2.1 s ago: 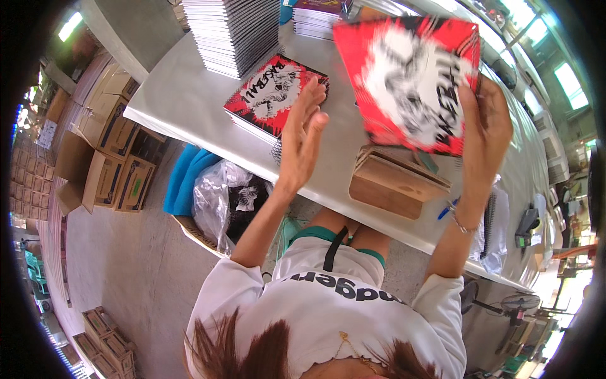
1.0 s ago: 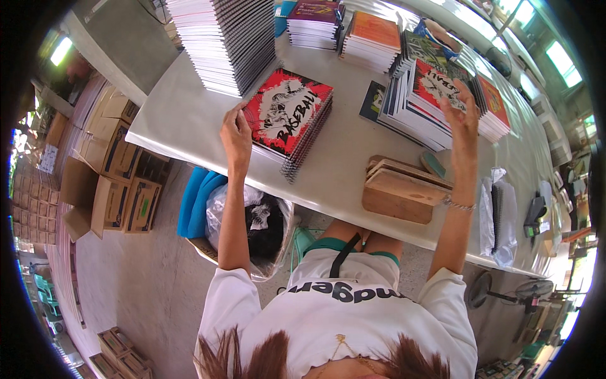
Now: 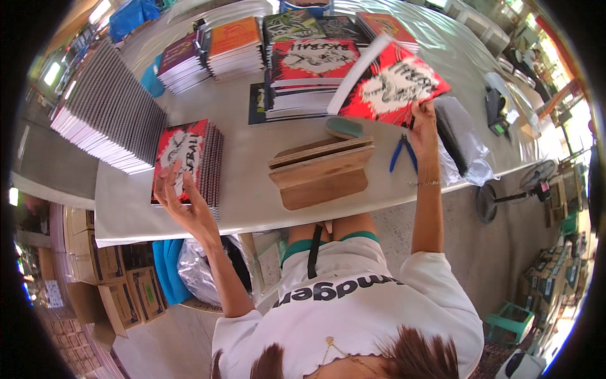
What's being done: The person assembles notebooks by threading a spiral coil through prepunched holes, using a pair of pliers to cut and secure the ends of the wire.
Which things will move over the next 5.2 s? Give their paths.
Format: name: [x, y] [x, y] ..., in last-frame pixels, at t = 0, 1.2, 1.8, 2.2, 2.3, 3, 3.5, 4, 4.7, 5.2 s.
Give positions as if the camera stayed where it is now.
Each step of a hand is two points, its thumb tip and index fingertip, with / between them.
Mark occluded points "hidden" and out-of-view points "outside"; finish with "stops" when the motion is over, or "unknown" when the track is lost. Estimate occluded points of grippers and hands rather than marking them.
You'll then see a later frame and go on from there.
red Baseball notebook: [393, 85] [289, 150] [298, 149] [298, 149] [298, 149] [295, 150] [295, 150] [292, 159] [294, 152] [290, 150]
black spiral coil: hidden hidden [450, 111] [405, 123] [397, 137] [387, 143] [385, 150] [389, 150] [387, 150] [382, 172]
wooden stand: [322, 172] [322, 172] [322, 172] [322, 172] [322, 172] [322, 172] [322, 172] [322, 172] [322, 172] [285, 178]
left hand: [188, 173]/[182, 163] [260, 156]/[238, 125] [291, 164]/[254, 140] [353, 160]/[331, 131] [360, 157]/[336, 131] [354, 151]/[335, 145] [353, 154]/[338, 148] [350, 168]/[344, 156] [351, 159]/[346, 144] [350, 162]/[350, 149]
right hand: [413, 103]/[417, 96] [448, 123]/[448, 115] [459, 113]/[457, 112] [401, 127]/[395, 116] [389, 138]/[383, 126] [371, 150]/[369, 135] [369, 156]/[370, 144] [373, 162]/[368, 157] [376, 160]/[369, 150] [370, 148]/[362, 141]

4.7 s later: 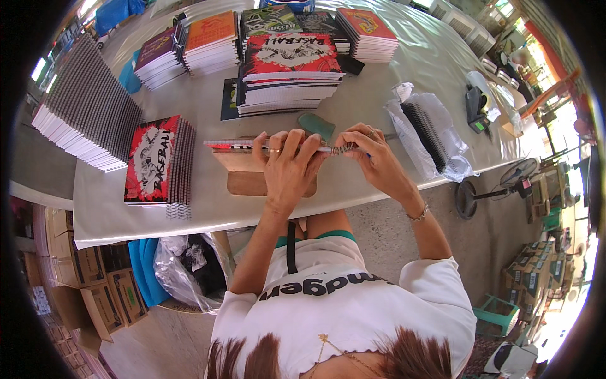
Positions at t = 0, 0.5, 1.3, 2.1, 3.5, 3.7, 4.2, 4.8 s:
red Baseball notebook: [263, 148] [259, 145] [261, 144] [271, 150] [275, 144] stops
black spiral coil: [360, 145] [355, 167] [361, 166] [353, 184] [341, 149] [328, 133] [314, 136] [309, 135]
teal rubber pad: [316, 125] [316, 125] [334, 122] [321, 140] [321, 115] [311, 113] [288, 125] [275, 125]
wooden stand: [257, 173] [254, 175] [257, 176] [287, 179] [289, 185] [290, 182] [282, 180] [278, 179]
left hand: [323, 154]/[318, 138] [322, 157]/[321, 144] [324, 156]/[322, 143] [299, 154]/[286, 142] [304, 148]/[286, 124] [305, 146]/[286, 120] [274, 141]/[246, 119] [262, 139]/[226, 114]
right hand: [348, 154]/[341, 145] [343, 143]/[335, 136] [339, 126]/[320, 114] [319, 136]/[305, 126] [324, 96]/[300, 99] [316, 116]/[317, 104] [281, 126]/[279, 120] [276, 105]/[267, 108]

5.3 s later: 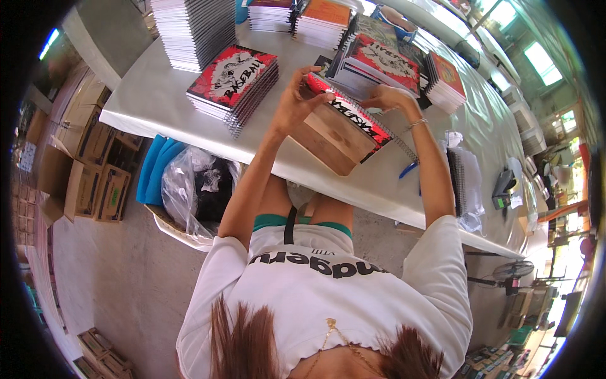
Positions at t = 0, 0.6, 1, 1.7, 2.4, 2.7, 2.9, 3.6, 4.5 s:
red Baseball notebook: [348, 114] [346, 112] [349, 112] [357, 118] [357, 120] [357, 119] [358, 120] [359, 120] [229, 56]
black spiral coil: [368, 116] [364, 110] [363, 109] [367, 111] [367, 115] [365, 116] [366, 116] [367, 116] [208, 34]
teal rubber pad: [352, 92] [348, 85] [344, 80] [351, 95] [357, 109] stops
blue-handled pliers: [411, 170] [411, 170] [411, 170] [414, 168] [409, 162] [365, 162] [326, 140] [344, 159] [410, 163]
wooden stand: [334, 139] [330, 139] [332, 138] [341, 142] [342, 130] stops
left hand: [333, 95]/[320, 68] [326, 91]/[321, 72] [327, 90]/[322, 72] [331, 106]/[322, 98] [328, 110]/[327, 101] [325, 113]/[326, 103] [322, 113]/[326, 104] [315, 114]/[323, 100] [182, 66]/[183, 63]
right hand: [365, 112]/[375, 107] [349, 84]/[342, 87] [349, 83]/[343, 86] [400, 170]/[423, 164] [412, 171]/[425, 162] [358, 155]/[378, 146] [315, 141]/[334, 129] [352, 140]/[341, 144] [412, 154]/[420, 151]

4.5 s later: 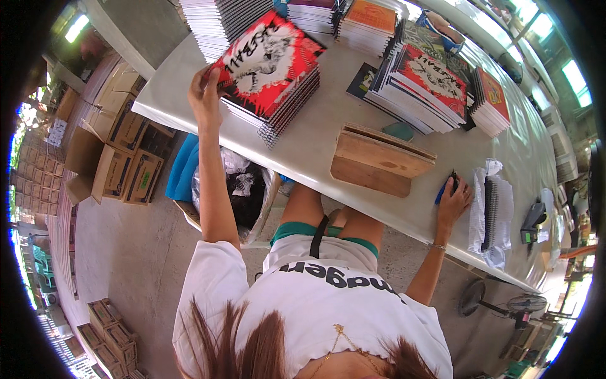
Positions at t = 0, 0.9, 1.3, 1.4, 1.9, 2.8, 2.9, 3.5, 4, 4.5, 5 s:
red Baseball notebook: [267, 64] [260, 83] [270, 80] stops
black spiral coil: [244, 36] [239, 72] [250, 67] [250, 67] hidden hidden hidden hidden hidden hidden hidden
black spiral coil: hidden hidden hidden hidden hidden [510, 206] [504, 181] [447, 167] [440, 172] [439, 175] [434, 198]
wooden stand: [379, 161] [379, 161] [379, 161] [379, 161] [379, 161] [379, 161] [379, 161] [379, 161] [379, 161] [379, 161] [366, 147]
red Baseball notebook: hidden [425, 77] [456, 91] [469, 99] [423, 149] [368, 131] [356, 130] [370, 130] stops
left hand: [217, 69]/[218, 65] [222, 88]/[218, 87] [222, 87]/[214, 78] [232, 93]/[225, 82] [336, 126]/[327, 106] [346, 119]/[338, 88] [339, 119]/[329, 88] [424, 167]/[419, 136] [415, 162]/[412, 145] [412, 164]/[417, 145] [404, 172]/[413, 162]
right hand: [450, 179]/[459, 176] [466, 96]/[462, 100] [475, 117]/[478, 111] [480, 133]/[488, 125] [442, 169]/[454, 156] [510, 211]/[514, 207] [508, 193]/[511, 187] [440, 167]/[443, 154] [428, 170]/[431, 157] [431, 169]/[429, 165] [390, 142]/[393, 126]

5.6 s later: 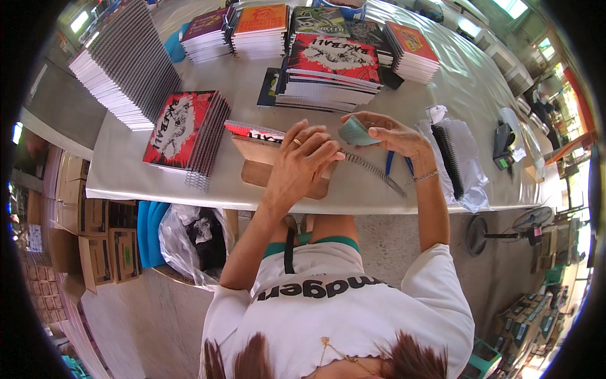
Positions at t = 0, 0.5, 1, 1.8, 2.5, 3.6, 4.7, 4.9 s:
black spiral coil: [375, 171] [371, 160] [359, 167] [355, 155] [347, 146] [335, 135] [319, 131] [319, 130]
teal rubber pad: [358, 133] [342, 135] [338, 137] [332, 121] [313, 124] [303, 110] [281, 96] [273, 99]
wooden stand: [268, 167] [290, 174] [292, 176] [295, 179] [295, 179] [294, 174] [289, 172] [289, 170]
red Baseball notebook: [276, 137] [285, 140] [291, 142] [286, 139] [288, 134] [294, 132] stops
left hand: [338, 158]/[339, 146] [324, 152]/[306, 137] [323, 155]/[304, 139] [315, 148]/[294, 123] [300, 138]/[267, 110] [286, 130]/[248, 98] [259, 122]/[245, 99] [258, 122]/[245, 99]
right hand: [369, 130]/[347, 121] [352, 144]/[333, 129] [338, 147]/[327, 125] [329, 138]/[322, 122] [316, 123]/[305, 116] [299, 97]/[293, 101] [287, 79]/[276, 93] [271, 98]/[271, 97]

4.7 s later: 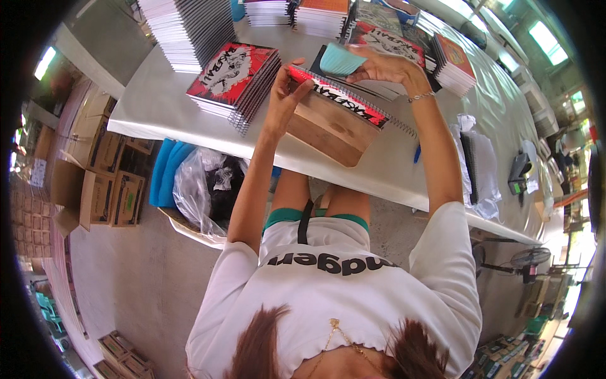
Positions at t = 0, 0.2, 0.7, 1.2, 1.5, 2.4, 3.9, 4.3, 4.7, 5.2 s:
black spiral coil: [365, 102] [364, 102] [359, 95] [369, 98] [369, 102] [364, 101] [363, 101] [357, 101] [297, 35] [257, 81]
teal rubber pad: [341, 61] [332, 62] [352, 79] [367, 92] [375, 99] [375, 99] [375, 99] [375, 99] [375, 99] hidden
blue-handled pliers: [418, 153] [418, 153] [418, 153] [418, 153] [424, 143] [327, 128] [432, 144] [425, 148] stops
wooden stand: [331, 130] [331, 130] [332, 127] [350, 136] [344, 138] stops
red Baseball notebook: [338, 98] [338, 97] [338, 95] [354, 106] [355, 109] [355, 108] [354, 109] [338, 106] [251, 25] [235, 72]
left hand: [312, 81]/[303, 59] [311, 81]/[302, 59] [310, 79]/[302, 58] [328, 100]/[318, 93] [312, 100]/[309, 94] [313, 105]/[315, 95] [315, 107]/[312, 87] [306, 111]/[295, 83] [213, 57]/[220, 47] [200, 79]/[198, 73]
right hand: [348, 48]/[333, 61] [329, 62]/[325, 65] [315, 68]/[314, 70] [389, 109]/[382, 90] [406, 153]/[424, 139] [321, 152]/[344, 118] [425, 147]/[439, 142] [350, 98]/[350, 75] [297, 0]/outside [282, 55]/[298, 41]

